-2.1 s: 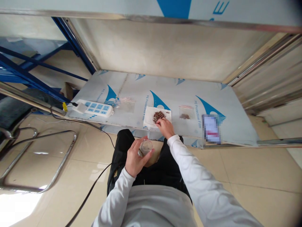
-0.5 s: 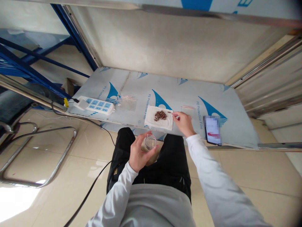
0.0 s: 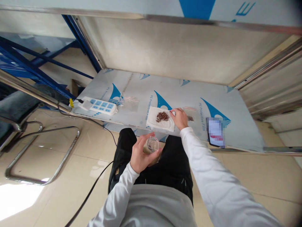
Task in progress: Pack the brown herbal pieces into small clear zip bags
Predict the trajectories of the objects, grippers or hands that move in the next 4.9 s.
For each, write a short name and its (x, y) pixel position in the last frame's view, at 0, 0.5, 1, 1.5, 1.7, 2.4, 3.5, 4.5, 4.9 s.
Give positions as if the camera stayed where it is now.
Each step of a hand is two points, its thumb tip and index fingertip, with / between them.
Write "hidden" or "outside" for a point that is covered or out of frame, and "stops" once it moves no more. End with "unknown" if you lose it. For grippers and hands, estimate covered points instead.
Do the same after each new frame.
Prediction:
small clear zip bag: (152, 146) (160, 148) (153, 148) (152, 147) (153, 146) (158, 134) (158, 141) (166, 151) (170, 151)
left hand: (160, 149)/(154, 136) (167, 156)/(164, 138) (161, 152)/(156, 138) (160, 151)/(155, 138) (160, 150)/(155, 137) (164, 137)/(160, 126) (170, 150)/(161, 131) (164, 145)/(163, 145) (165, 145)/(164, 146)
right hand: (172, 113)/(171, 112) (165, 154)/(161, 154) (168, 122)/(168, 118) (169, 120)/(166, 118) (170, 121)/(166, 118) (169, 116)/(170, 114) (167, 139)/(165, 138) (168, 147)/(168, 148) (172, 147)/(168, 147)

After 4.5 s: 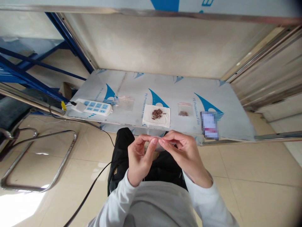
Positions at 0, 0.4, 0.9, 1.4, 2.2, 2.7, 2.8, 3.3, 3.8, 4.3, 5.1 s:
small clear zip bag: (157, 145) (161, 146) (164, 147) (162, 145) (162, 145) (159, 147) (161, 147) (171, 144) (188, 110) (185, 109) (185, 109)
small clear zip bag: hidden hidden hidden hidden hidden hidden hidden hidden hidden (124, 102) (151, 143)
left hand: (156, 140)/(156, 140) (158, 140)/(157, 141) (163, 144)/(163, 142) (158, 142)/(157, 143) (155, 140)/(156, 143) (155, 143)/(157, 145) (153, 141)/(154, 143) (164, 139)/(162, 140) (130, 114)/(130, 113) (126, 106)/(125, 104) (153, 140)/(153, 141)
right hand: (160, 142)/(160, 143) (164, 141)/(161, 142) (167, 144)/(167, 143) (166, 147)/(166, 139) (169, 142)/(160, 141) (161, 144)/(161, 144) (165, 142)/(163, 143) (170, 146)/(167, 141) (187, 108)/(197, 102) (179, 132)/(180, 126) (158, 147)/(150, 138)

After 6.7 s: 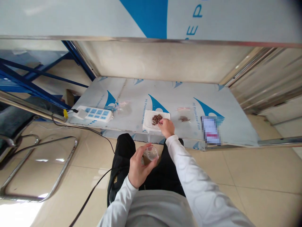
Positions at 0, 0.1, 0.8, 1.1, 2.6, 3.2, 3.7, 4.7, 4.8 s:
small clear zip bag: (150, 155) (149, 153) (151, 141) (148, 140) (143, 137) (148, 135) (153, 132) (146, 134) (146, 134)
left hand: (155, 157)/(151, 145) (154, 155)/(151, 144) (157, 141)/(154, 132) (152, 143)/(148, 133) (148, 139)/(144, 131) (153, 137)/(149, 128) (157, 134)/(156, 125) (151, 134)/(147, 126) (152, 134)/(148, 126)
right hand: (159, 123)/(158, 123) (159, 123)/(158, 123) (157, 139)/(152, 137) (165, 119)/(162, 117) (161, 122)/(159, 121) (161, 122)/(160, 120) (156, 131)/(154, 128) (163, 122)/(161, 121) (163, 122)/(161, 121)

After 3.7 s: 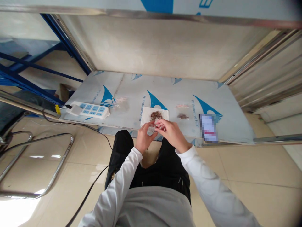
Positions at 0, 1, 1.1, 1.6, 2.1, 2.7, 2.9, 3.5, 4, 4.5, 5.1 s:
small clear zip bag: (151, 130) (144, 131) (144, 131) (146, 133) (147, 138) (158, 152) (156, 159) (157, 151) (160, 147) (176, 141) (169, 151)
left hand: (156, 131)/(155, 122) (150, 131)/(146, 123) (150, 132)/(147, 123) (153, 133)/(151, 124) (158, 143)/(152, 129) (154, 148)/(154, 149) (155, 150)/(155, 152) (153, 145)/(153, 147) (155, 142)/(154, 145) (138, 134)/(137, 136) (164, 143)/(163, 145)
right hand: (155, 129)/(153, 126) (162, 120)/(160, 118) (162, 120)/(161, 118) (152, 131)/(150, 130) (155, 140)/(155, 141) (161, 153)/(161, 140) (155, 153)/(155, 152) (158, 145)/(158, 147) (166, 146)/(167, 140) (178, 137)/(179, 140) (173, 146)/(170, 146)

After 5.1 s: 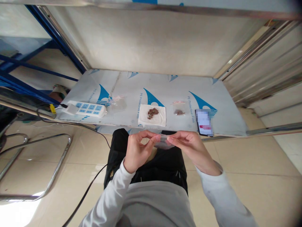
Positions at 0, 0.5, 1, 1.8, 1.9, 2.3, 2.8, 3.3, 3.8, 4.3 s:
small clear zip bag: (163, 142) (169, 137) (174, 123) (177, 111) stops
small clear zip bag: hidden hidden hidden (115, 106) (126, 107) (145, 128) (145, 138) (146, 142) (147, 146) (148, 144)
left hand: (160, 137)/(159, 139) (162, 134)/(162, 137) (137, 120)/(136, 118) (119, 109)/(119, 109) (128, 114)/(127, 113) (143, 127)/(145, 127) (147, 133)/(146, 139) (146, 138)/(146, 140) (150, 149)/(148, 138) (156, 148)/(152, 132)
right hand: (168, 139)/(166, 140) (174, 137)/(170, 135) unknown

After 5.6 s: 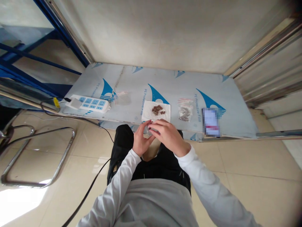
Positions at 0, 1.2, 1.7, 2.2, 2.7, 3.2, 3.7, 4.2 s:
right hand: (151, 131)/(146, 130) (163, 114)/(161, 114) (154, 130)/(153, 132) (161, 118)/(158, 117) (164, 116)/(161, 116) (157, 131)/(154, 129) (159, 117)/(158, 116) (158, 114)/(158, 114)

